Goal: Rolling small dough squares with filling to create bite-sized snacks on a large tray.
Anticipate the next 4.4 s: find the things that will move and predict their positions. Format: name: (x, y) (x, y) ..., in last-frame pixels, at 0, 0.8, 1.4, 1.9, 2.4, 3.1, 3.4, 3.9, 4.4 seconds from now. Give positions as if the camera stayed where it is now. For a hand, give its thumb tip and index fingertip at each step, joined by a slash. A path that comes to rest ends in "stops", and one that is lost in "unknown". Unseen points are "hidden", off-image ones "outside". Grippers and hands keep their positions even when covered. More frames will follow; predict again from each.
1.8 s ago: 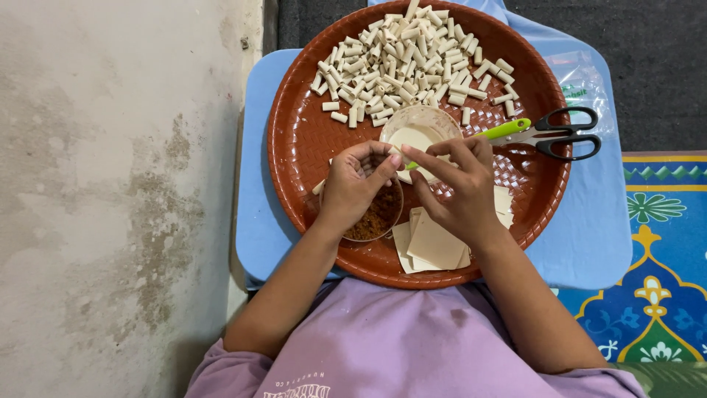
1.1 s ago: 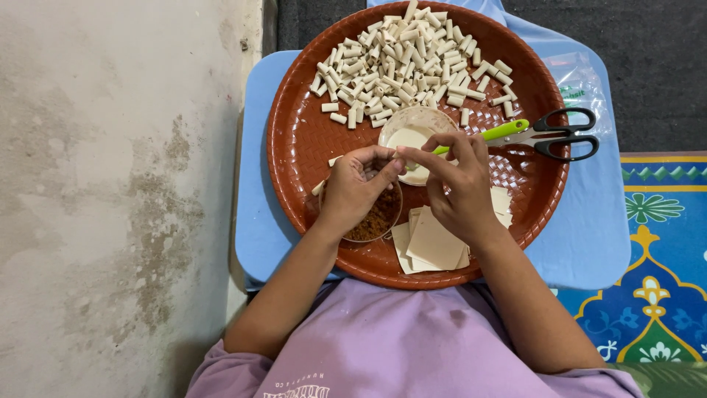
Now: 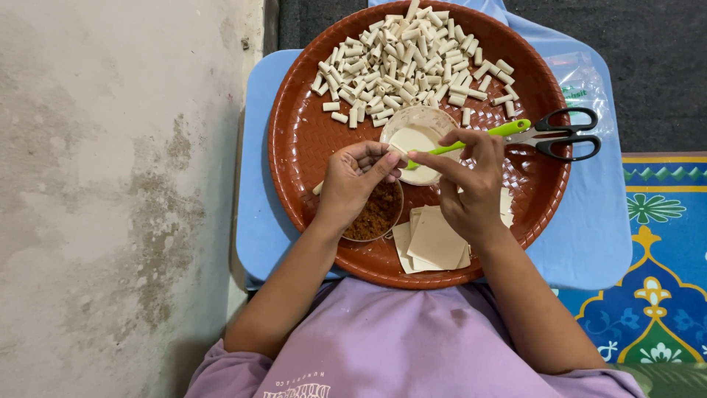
right hand: (451, 164)/(410, 151) (443, 170)/(401, 151) (443, 167)/(403, 149) (454, 168)/(402, 160) (445, 165)/(402, 153) (443, 166)/(399, 151) (459, 165)/(417, 182) (470, 165)/(426, 187) (438, 154)/(453, 134)

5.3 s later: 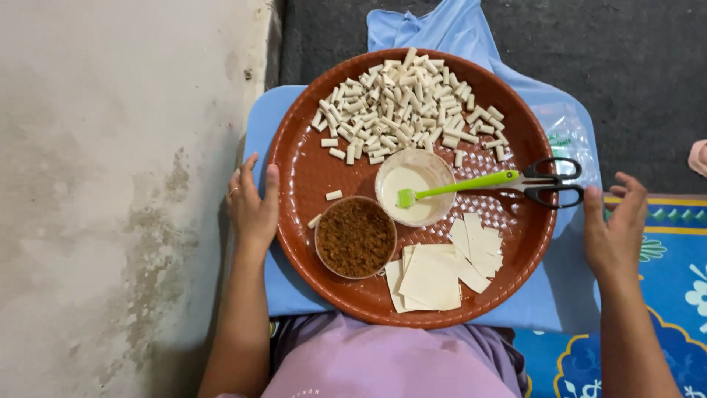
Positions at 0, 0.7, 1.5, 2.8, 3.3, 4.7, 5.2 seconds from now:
flat dough strip: hidden hidden hidden hidden (435, 221) (326, 176) (334, 183)
left hand: (272, 171)/(257, 156) (253, 162)/(256, 161) (245, 155)/(248, 153) (344, 187)/(345, 175) (425, 231)/(422, 226) (318, 189)/(322, 190) (325, 196)/(326, 188)
right hand: (592, 190)/(621, 175) (621, 193)/(651, 175) (620, 197)/(666, 183) (488, 228)/(473, 217) (451, 218)/(448, 208) (381, 210)/(374, 205) (374, 212)/(378, 215)

